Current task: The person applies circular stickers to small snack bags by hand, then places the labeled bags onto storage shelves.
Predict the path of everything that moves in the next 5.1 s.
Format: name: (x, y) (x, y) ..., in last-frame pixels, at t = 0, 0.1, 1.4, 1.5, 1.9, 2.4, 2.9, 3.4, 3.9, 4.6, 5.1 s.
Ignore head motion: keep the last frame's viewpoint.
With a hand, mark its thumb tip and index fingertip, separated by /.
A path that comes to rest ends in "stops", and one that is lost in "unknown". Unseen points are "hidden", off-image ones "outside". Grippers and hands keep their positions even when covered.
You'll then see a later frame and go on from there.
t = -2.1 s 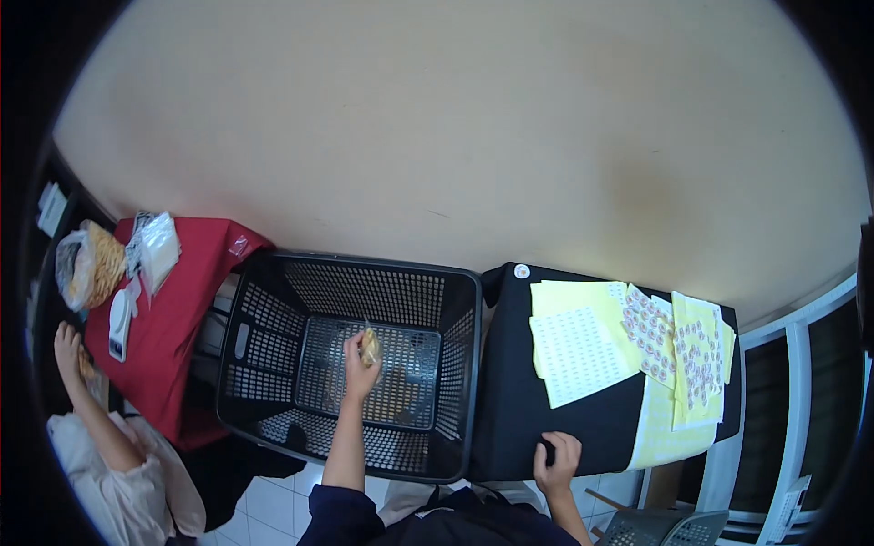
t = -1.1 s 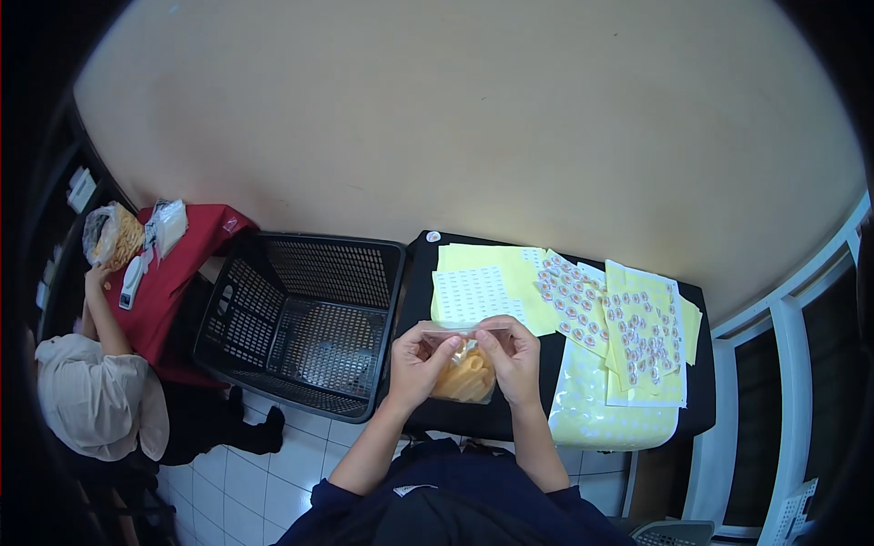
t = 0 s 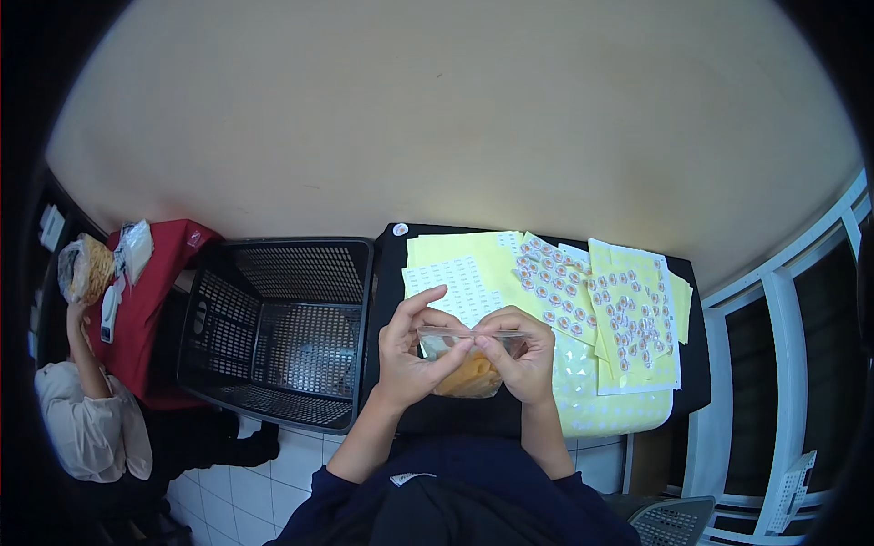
clear bag of yellow snack sticks: (470, 369) (467, 372) (458, 365) (458, 362) (460, 355) (462, 352) (464, 354) (465, 346) (462, 342) stops
left hand: (466, 338)/(445, 288) (465, 342)/(443, 287) (461, 333)/(408, 266) (458, 328)/(404, 264) (458, 327)/(407, 263) (458, 323)/(405, 260) (460, 326)/(412, 264) (435, 314)/(398, 266) (451, 325)/(417, 275) (453, 320)/(425, 271) (448, 316)/(419, 275)
right hand: (478, 340)/(480, 332) (474, 341)/(477, 335) (473, 332)/(475, 324) (480, 323)/(479, 315) (487, 323)/(484, 318) (493, 318)/(485, 313) (487, 324)/(486, 319) (505, 320)/(502, 316) (475, 324)/(478, 320) (469, 321)/(474, 319) (474, 309)/(480, 307)

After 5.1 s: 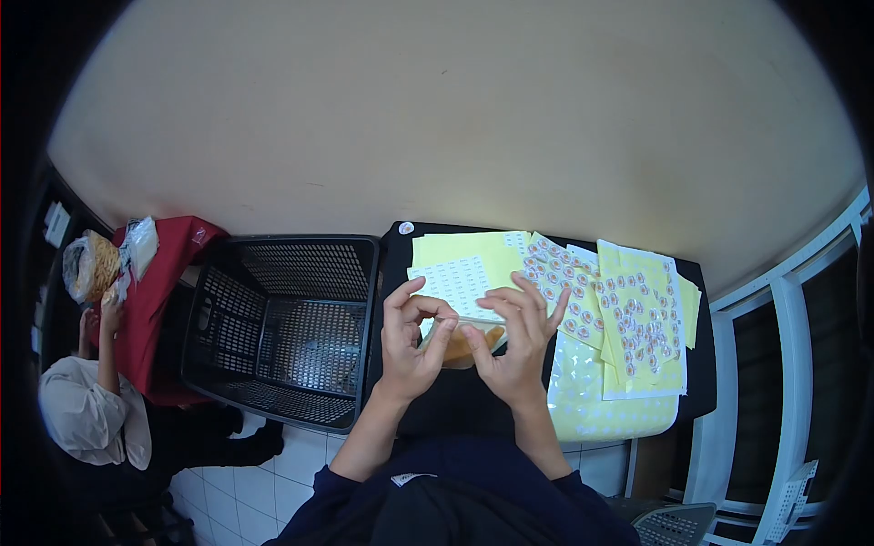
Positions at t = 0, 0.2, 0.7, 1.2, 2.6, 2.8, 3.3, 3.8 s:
clear bag of yellow snack sticks: (463, 343) (464, 338) (451, 345) (450, 372) (471, 339) (467, 342) (461, 347) (460, 349)
small white label: hidden hidden hidden hidden (503, 300) (448, 319) (443, 321) (438, 322)
left hand: (451, 321)/(421, 279) (446, 318)/(414, 274) (423, 314)/(389, 274) (446, 370)/(447, 342) (468, 339)/(457, 318) (467, 342)/(454, 319) (466, 348)/(450, 314) (466, 349)/(455, 315)
right hand: (477, 315)/(483, 313) (488, 323)/(493, 323) (480, 331)/(509, 341) (502, 319)/(491, 327) (502, 300)/(504, 298) (457, 325)/(462, 319) (449, 324)/(456, 319) (447, 324)/(457, 321)

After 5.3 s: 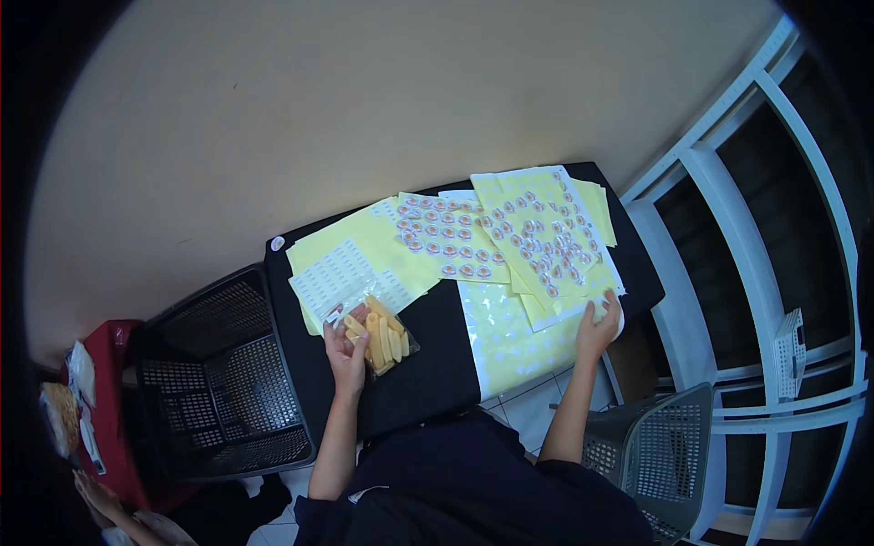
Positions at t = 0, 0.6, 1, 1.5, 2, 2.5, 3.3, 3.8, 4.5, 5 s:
clear bag of yellow snack sticks: (376, 329) (376, 333) (372, 330) (387, 340) (380, 342) (389, 361) (390, 353) (375, 334) (373, 338) (410, 344)
round printed sticker: hidden (559, 271) (567, 264) (566, 269) (418, 330) (367, 373) (371, 372) (363, 359) (365, 364) (405, 371)
left hand: (366, 334)/(340, 307) (365, 332)/(344, 307) (363, 333)/(346, 311) (373, 357)/(355, 331) (360, 367)/(340, 324) (353, 360)/(364, 334) (382, 369)/(367, 331) (363, 361)/(349, 331) (352, 360)/(349, 340) (402, 375)/(393, 346)
right hand: (596, 306)/(608, 289) (564, 271)/(564, 269) (566, 269)/(569, 266) (569, 264)/(570, 265) (422, 324)/(419, 315) (363, 365)/(341, 351) (375, 366)/(350, 350) (369, 370)/(400, 296) (374, 371)/(404, 304) (416, 372)/(449, 330)

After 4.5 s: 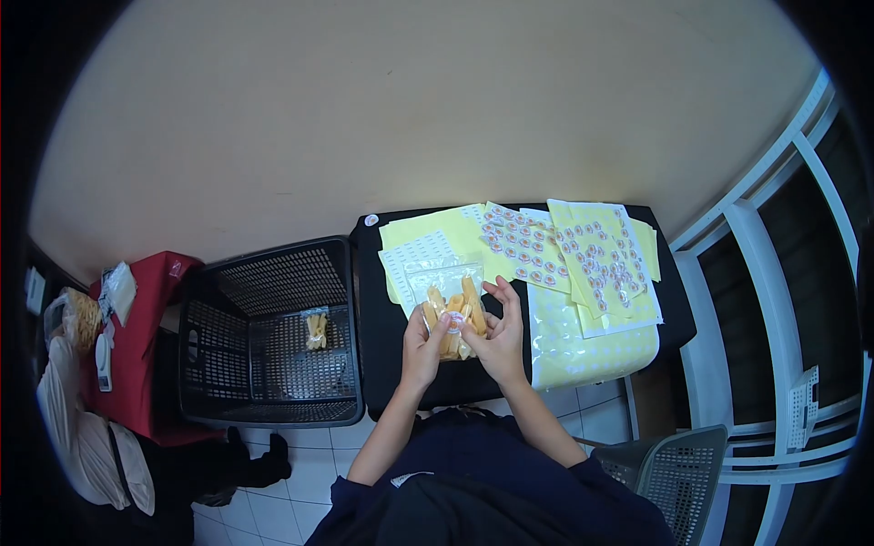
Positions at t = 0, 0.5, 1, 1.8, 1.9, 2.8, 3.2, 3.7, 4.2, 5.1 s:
clear bag of yellow snack sticks: (452, 313) (481, 326) (563, 378) (624, 490) (624, 490) hidden hidden hidden hidden hidden
clear bag of yellow snack sticks: (317, 330) (317, 330) (317, 330) (317, 330) (317, 330) (317, 330) (318, 331) (300, 291) (344, 311) (451, 335)
round printed sticker: (455, 322) (485, 336) (585, 391) hidden hidden hidden hidden hidden hidden hidden
left hand: (446, 315)/(444, 301) (485, 337)/(479, 313) (576, 402)/(576, 365) (578, 483)/(570, 464) (564, 485)/(552, 465) (306, 326)/(291, 324) (327, 343)/(306, 339) (310, 309)/(294, 290) (334, 307)/(325, 280) (449, 308)/(439, 284)
right hand: (463, 327)/(499, 278) (496, 336)/(527, 309) (601, 396)/(618, 377) (634, 526)/(628, 540) (660, 492)/(667, 506) (399, 381)/(409, 372) (400, 382)/(417, 374) (327, 306)/(338, 279) (355, 285)/(352, 281) (458, 306)/(460, 297)

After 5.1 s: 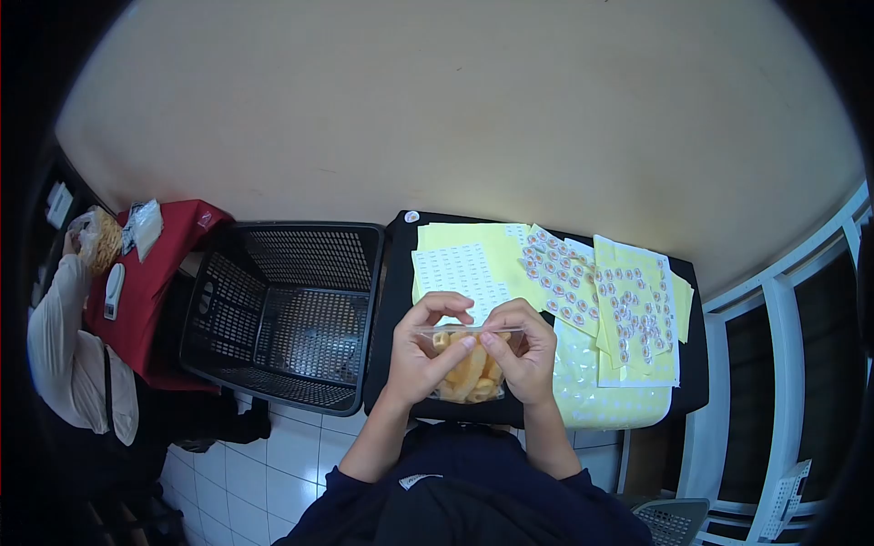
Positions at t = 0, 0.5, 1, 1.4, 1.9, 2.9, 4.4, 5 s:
clear bag of yellow snack sticks: (468, 366) (462, 355) (466, 348) (464, 338) (476, 318) (445, 300) (481, 303) (483, 307)
left hand: (474, 337)/(469, 309) (469, 330)/(439, 266) (475, 324)/(443, 268) (467, 312)/(430, 261) (437, 300)/(397, 253) (426, 289)/(453, 285) (490, 318)/(463, 281) (489, 322)/(470, 283)
right hand: (483, 336)/(488, 327) (480, 330)/(484, 324) (484, 322)/(489, 316) (490, 312)/(493, 305) (511, 296)/(509, 293) (501, 292)/(515, 273) (484, 288)/(484, 284) (476, 294)/(481, 290)

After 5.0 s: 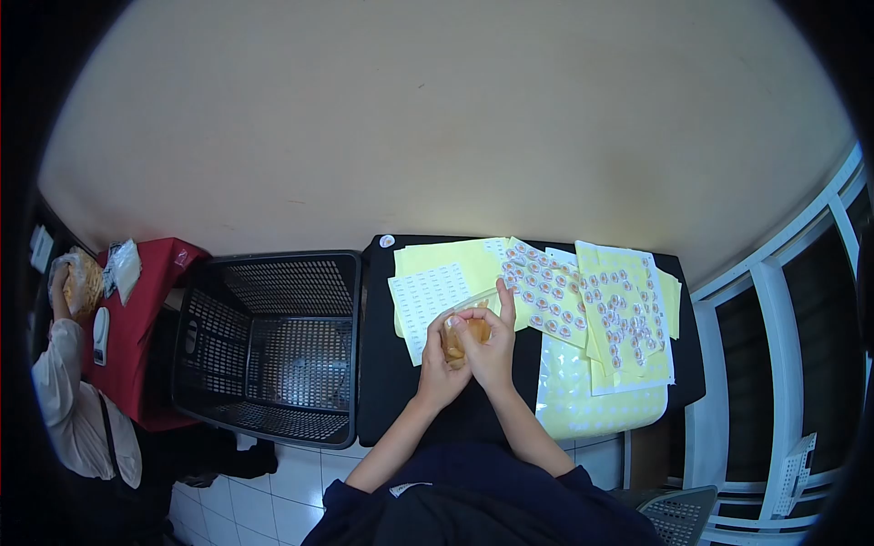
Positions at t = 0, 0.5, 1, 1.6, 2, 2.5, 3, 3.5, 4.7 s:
clear bag of yellow snack sticks: (466, 336) (470, 339) (472, 338) (469, 341) (470, 343) (470, 344) (461, 342) (466, 348) (473, 378)
small white label: (449, 322) (452, 327) (452, 325) (455, 329) (450, 331) (452, 331) (446, 320) (450, 325) (456, 357)
left hand: (473, 349)/(451, 312) (451, 338)/(453, 321) (449, 338)/(453, 318) (444, 331)/(454, 326) (441, 334)/(452, 331) (442, 330)/(454, 330) (430, 315)/(449, 315) (441, 326)/(452, 325) (438, 352)/(456, 360)
right hand: (457, 323)/(462, 319) (461, 323)/(467, 318) (458, 334)/(464, 318) (458, 333)/(465, 323) (461, 330)/(470, 320) (462, 329)/(471, 321) (459, 331)/(465, 314) (461, 328)/(468, 319) (474, 362)/(477, 348)

